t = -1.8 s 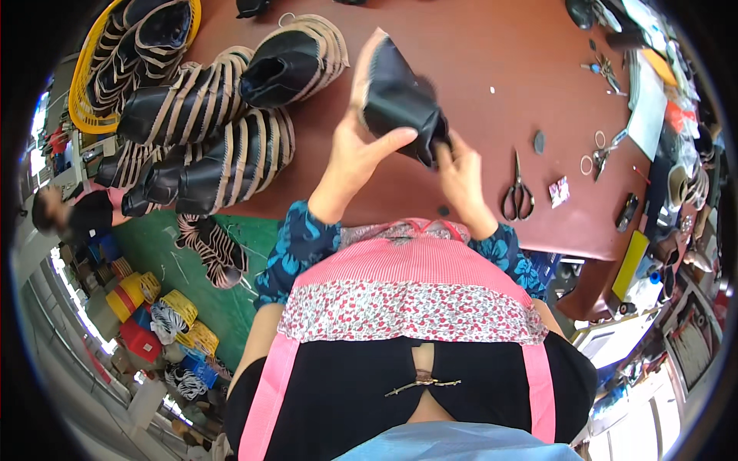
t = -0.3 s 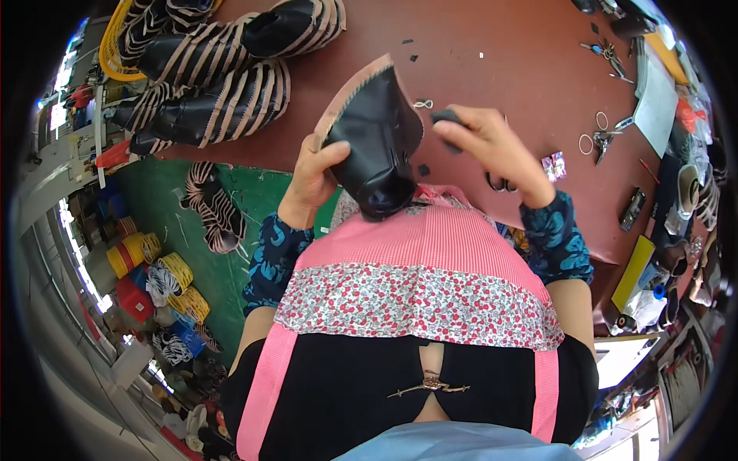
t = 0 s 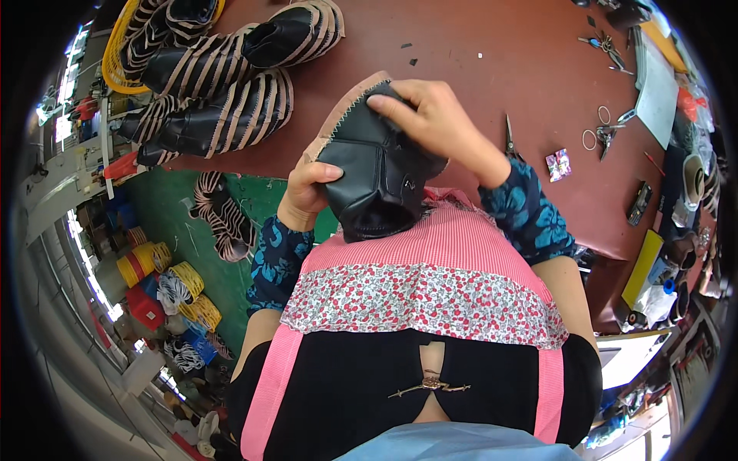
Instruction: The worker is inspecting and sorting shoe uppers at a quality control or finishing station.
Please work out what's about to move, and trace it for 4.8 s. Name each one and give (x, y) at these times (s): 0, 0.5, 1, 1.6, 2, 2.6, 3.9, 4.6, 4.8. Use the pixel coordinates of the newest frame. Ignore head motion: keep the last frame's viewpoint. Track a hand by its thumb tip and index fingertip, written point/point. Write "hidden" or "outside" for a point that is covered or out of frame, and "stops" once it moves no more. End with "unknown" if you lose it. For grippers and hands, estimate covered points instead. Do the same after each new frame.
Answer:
black shoe upper with tan trim: (371, 161) (358, 165) (348, 162) (367, 144) (396, 124) (289, 60) (183, 104) (188, 118) (188, 118)
black shoe upper with tan trim: hidden hidden hidden hidden hidden outside (380, 3) (397, 128) (404, 143)
small gray rubber block: (421, 127) (385, 137) (453, 110) (481, 97) (495, 91) stops
left hand: (331, 168)/(362, 118) (315, 192)/(345, 136) (295, 209)/(323, 145) (314, 162)/(347, 133) (331, 138)/(349, 123) (279, 125)/(260, 121) (177, 112)/(161, 114) (359, 123)/(364, 80) (356, 113)/(362, 88)
right hand: (381, 97)/(393, 95) (383, 150)/(401, 153) (445, 117)/(460, 127) (479, 103)/(469, 104) (422, 132)/(420, 112) (314, 54)/(314, 42) (415, 22)/outside (446, 128)/(440, 107) (456, 121)/(451, 105)

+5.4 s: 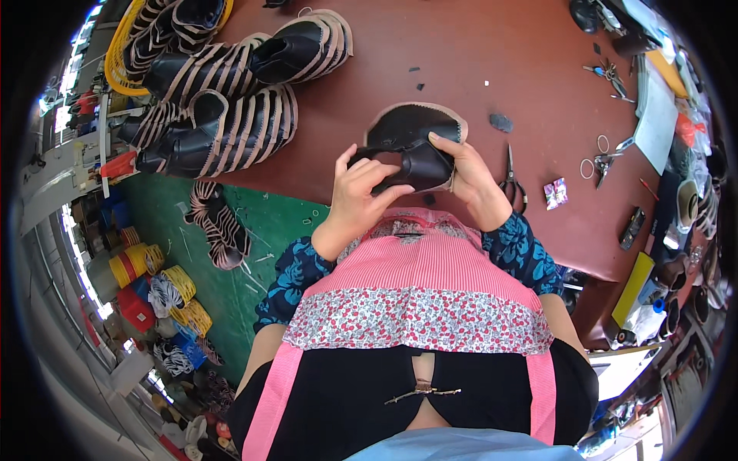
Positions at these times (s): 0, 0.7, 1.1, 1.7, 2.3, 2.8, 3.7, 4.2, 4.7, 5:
black shoe upper with tan trim: (415, 146) (383, 179) (386, 211) (354, 121) (337, 133) stops
black shoe upper with tan trim: hidden hidden hidden hidden outside outside (476, 153) (437, 154) (406, 164) (370, 168)
black shoe upper with tan trim: hidden hidden hidden hidden hidden outside hidden hidden (472, 119) (444, 116)
small gray rubber block: (500, 122) (426, 126) (467, 125) (506, 125) (520, 110) stops
left hand: (409, 188)/(395, 173) (385, 192)/(392, 167) (397, 223)/(404, 197) (363, 175)/(362, 160) outside outside (419, 117)/(415, 113) (393, 143)/(403, 126) (371, 137)/(387, 134) (328, 149)/(363, 148)
right hand: (435, 133)/(426, 129) (426, 145)/(431, 139) (399, 193)/(417, 186) (513, 125)/(514, 117) (460, 87)/(476, 67) (459, 84)/(474, 65) (491, 167)/(478, 154) (477, 182)/(470, 160) (449, 164)/(441, 153) (479, 131)/(504, 126)

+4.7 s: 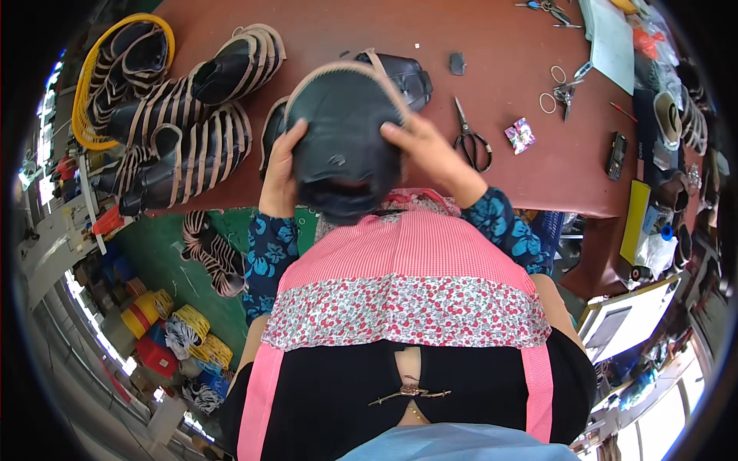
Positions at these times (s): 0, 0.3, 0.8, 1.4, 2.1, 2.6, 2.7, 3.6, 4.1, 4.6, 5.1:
black shoe upper with tan trim: (346, 141) (318, 156) (356, 153) (372, 133) (373, 134) (371, 139) (370, 138) (277, 130) (282, 139) stops
black shoe upper with tan trim: (401, 78) (386, 90) (399, 26) (403, 40) (403, 40) (403, 40) (403, 40) (403, 41) (377, 127) stops
small gray rubber block: (458, 63) (458, 63) (458, 63) (430, 90) (397, 124) (467, 88) (467, 88) (472, 87) (475, 86) hidden hidden
left hand: (304, 124)/(323, 118) (271, 147)/(306, 138) (315, 136)/(333, 129) (387, 157)/(368, 114) (389, 154)/(370, 112) (365, 189)/(365, 180) (367, 191)/(372, 181) (308, 161)/(293, 146) (362, 131)/(321, 110) (363, 134)/(325, 113) (367, 135)/(328, 114)
right hand: (387, 129)/(380, 121) (423, 93)/(449, 83) (411, 55)/(407, 41) (402, 110)/(413, 114) (395, 129)/(411, 136) (477, 95)/(458, 116) (453, 109)/(447, 125) (436, 56)/(452, 43) (466, 87)/(483, 89) (391, 130)/(402, 124) (397, 137)/(408, 136)

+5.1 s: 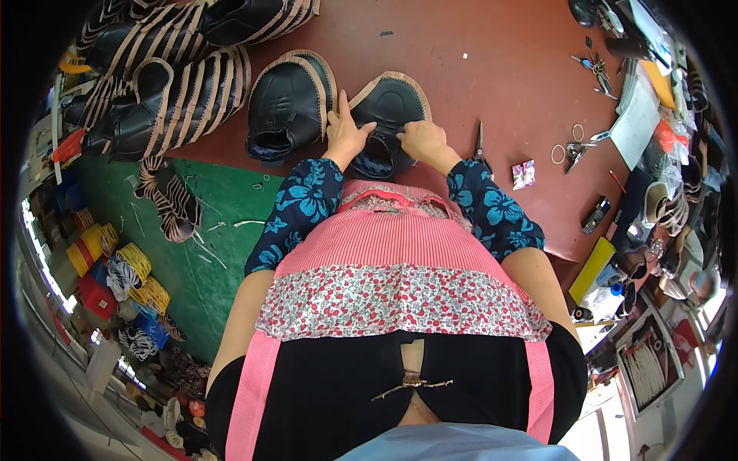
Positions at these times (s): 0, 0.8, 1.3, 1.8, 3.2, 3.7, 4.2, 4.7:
black shoe upper with tan trim: (386, 122) (386, 134) (381, 155) (368, 119) (259, 93) (259, 93) (259, 93) hidden
black shoe upper with tan trim: outside outside outside outside outside (393, 110) (318, 117) (264, 90)
left hand: (374, 126)/(339, 92) (366, 107)/(370, 111) (339, 164)/(349, 144) (362, 195)/(328, 157) outside (313, 57)/(317, 45) (333, 182)/(324, 175) (284, 142)/(271, 130)
right hand: (404, 136)/(414, 137) (486, 103)/(508, 107) (428, 173)/(417, 131) (411, 103)/(409, 87) (477, 40)/(484, 24) (451, 107)/(445, 80) (355, 110)/(350, 100) outside

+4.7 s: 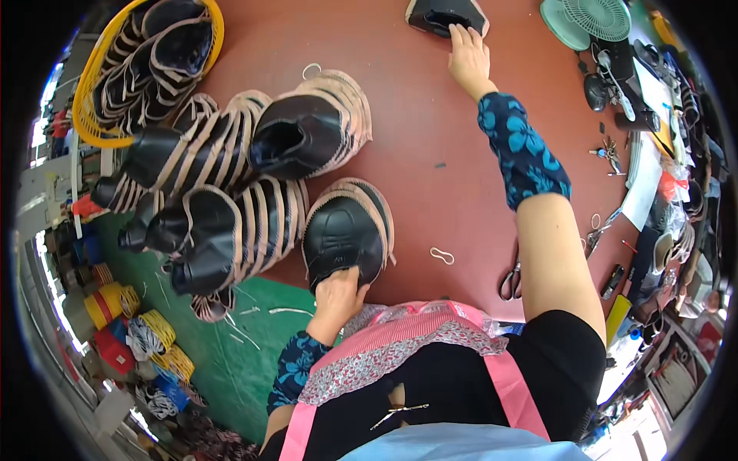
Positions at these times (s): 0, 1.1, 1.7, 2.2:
black shoe upper with tan trim: (344, 236) (347, 266) (347, 266) hidden
black shoe upper with tan trim: (446, 16) (472, 299) (496, 284) (341, 294)
left hand: (367, 287)/(354, 276) (440, 298)/(451, 273) (446, 335)/(442, 328) (368, 324)/(354, 322)
right hand: (454, 53)/(454, 29) (523, 327)/(516, 298) (515, 313)/(514, 289) (496, 290)/(513, 275)

